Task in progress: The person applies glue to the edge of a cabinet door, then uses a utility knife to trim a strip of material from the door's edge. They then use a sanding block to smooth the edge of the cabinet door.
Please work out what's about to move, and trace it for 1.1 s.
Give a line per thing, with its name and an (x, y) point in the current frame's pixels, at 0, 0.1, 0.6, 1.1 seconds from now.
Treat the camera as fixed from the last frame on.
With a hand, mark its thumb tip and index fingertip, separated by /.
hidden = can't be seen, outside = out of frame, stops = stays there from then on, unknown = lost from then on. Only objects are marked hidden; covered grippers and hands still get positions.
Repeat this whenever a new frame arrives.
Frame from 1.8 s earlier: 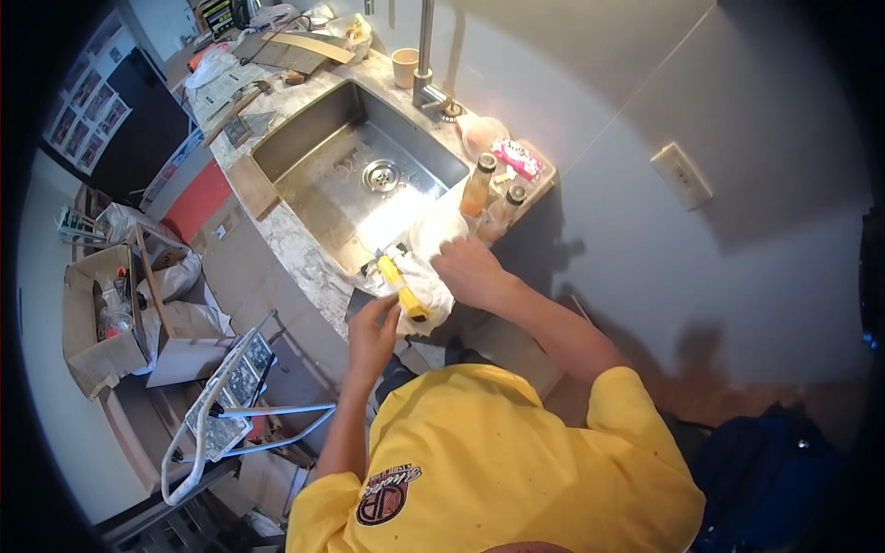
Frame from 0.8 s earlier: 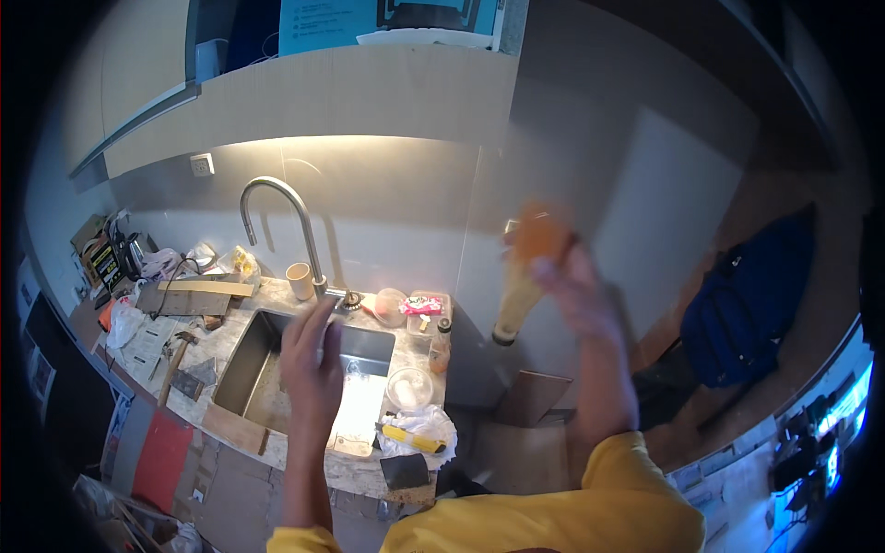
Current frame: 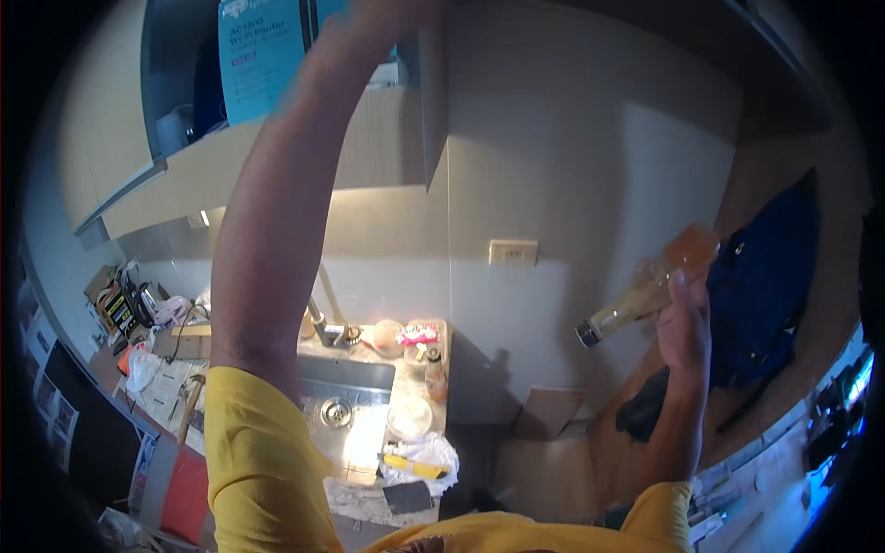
plastic bottle of amber glue with black cap: (650, 285) (627, 286) (619, 207) (587, 153)
left hand: outside outside (458, 162)/(436, 89) (267, 118)/(264, 106)
right hand: (680, 270)/(670, 246) (652, 268)/(640, 246) (636, 191)/(625, 167) (585, 112)/(567, 122)

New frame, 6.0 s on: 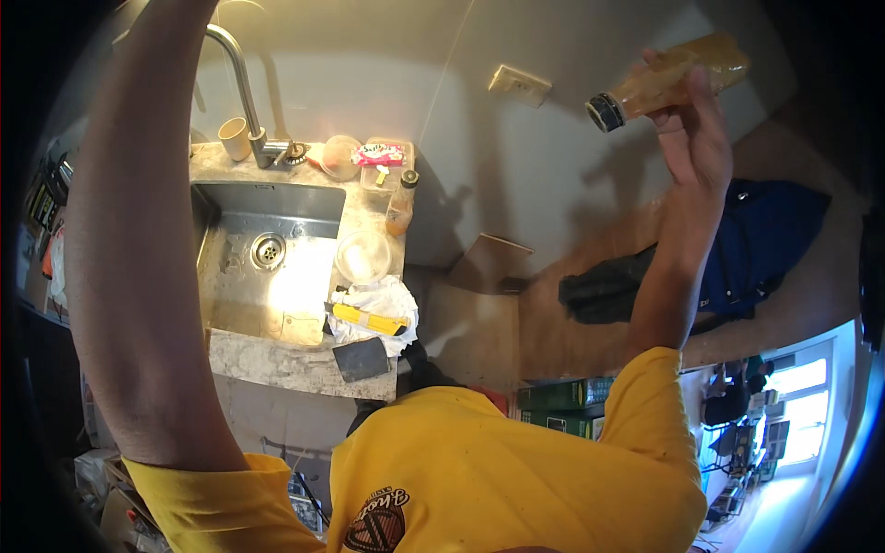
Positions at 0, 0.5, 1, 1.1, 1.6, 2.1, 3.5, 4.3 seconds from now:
plastic bottle of amber glue with black cap: (669, 80) (661, 65) (718, 24) (753, 28) hidden hidden hidden hidden
right hand: (702, 72)/(670, 53) (704, 55)/(666, 34) (776, 41)/(737, 1) unknown

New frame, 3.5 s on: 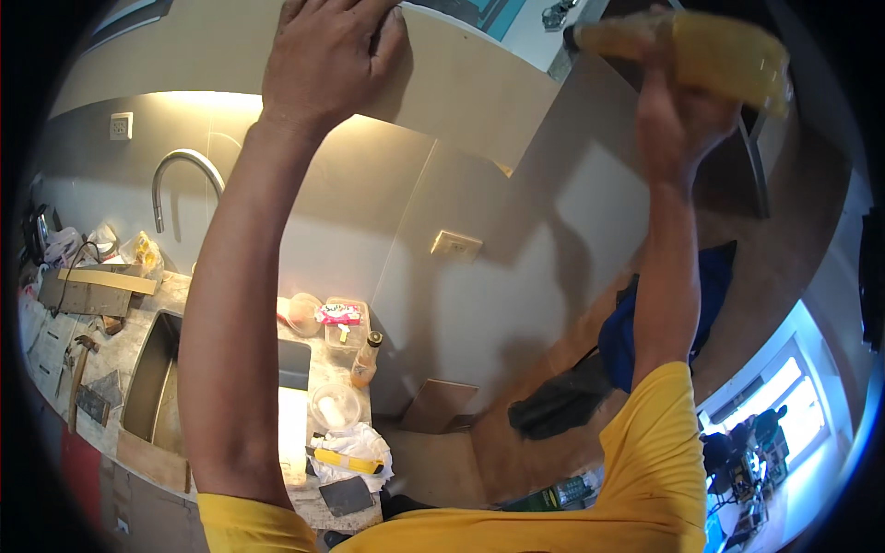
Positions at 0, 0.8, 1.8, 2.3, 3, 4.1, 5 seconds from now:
plastic bottle of amber glue with black cap: (691, 53) (691, 46) (660, 114) (686, 72) (676, 120) (699, 46) (687, 75)
right hand: (635, 39)/(667, 27) (619, 63)/(650, 48) (613, 95)/(636, 72) (630, 57)/(661, 40) (627, 106)/(645, 86) (652, 51)/(671, 42) (634, 47)/(664, 32)

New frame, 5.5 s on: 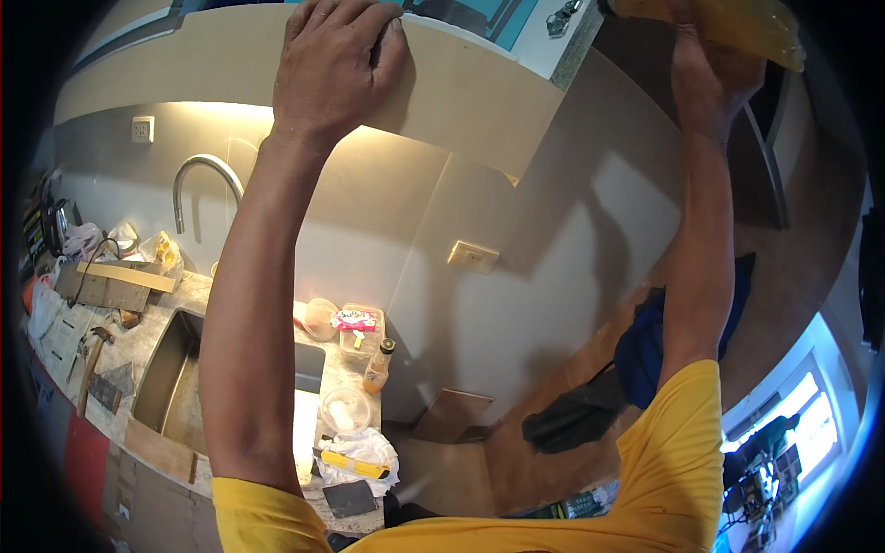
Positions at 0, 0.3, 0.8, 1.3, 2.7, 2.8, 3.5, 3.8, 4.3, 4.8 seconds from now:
plastic bottle of amber glue with black cap: (716, 18) (709, 23) (701, 17) (694, 27) (706, 19) (735, 12) (745, 13) outside (704, 3) (642, 166)
right hand: (669, 15)/(696, 10) (653, 37)/(687, 26) (655, 3)/outside (641, 15)/outside (663, 12)/(687, 2) outside outside outside outside (659, 152)/(639, 142)

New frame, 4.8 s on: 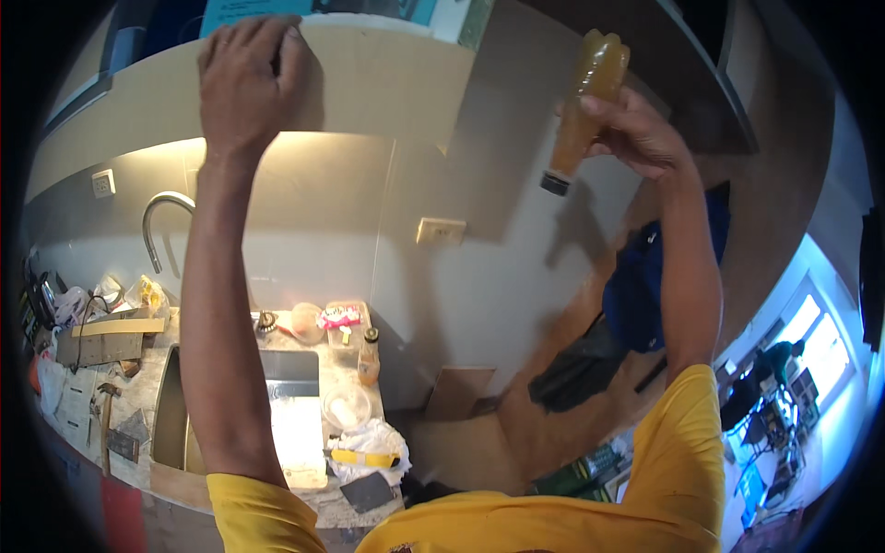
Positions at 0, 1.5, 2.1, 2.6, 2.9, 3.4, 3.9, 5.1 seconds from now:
plastic bottle of amber glue with black cap: (585, 111) outside outside outside outside outside hidden hidden

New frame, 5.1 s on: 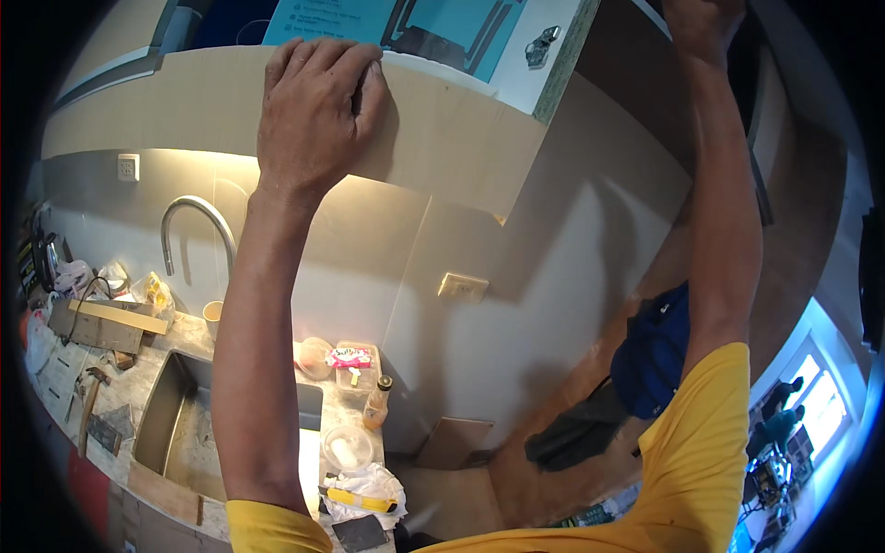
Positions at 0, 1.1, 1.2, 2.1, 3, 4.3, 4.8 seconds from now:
plastic bottle of amber glue with black cap: hidden hidden outside (670, 52) (661, 145) (655, 156) (668, 102)
right hand: outside outside outside (617, 37)/(647, 15) (603, 111)/(634, 83) (594, 130)/(616, 98) (603, 93)/(625, 71)

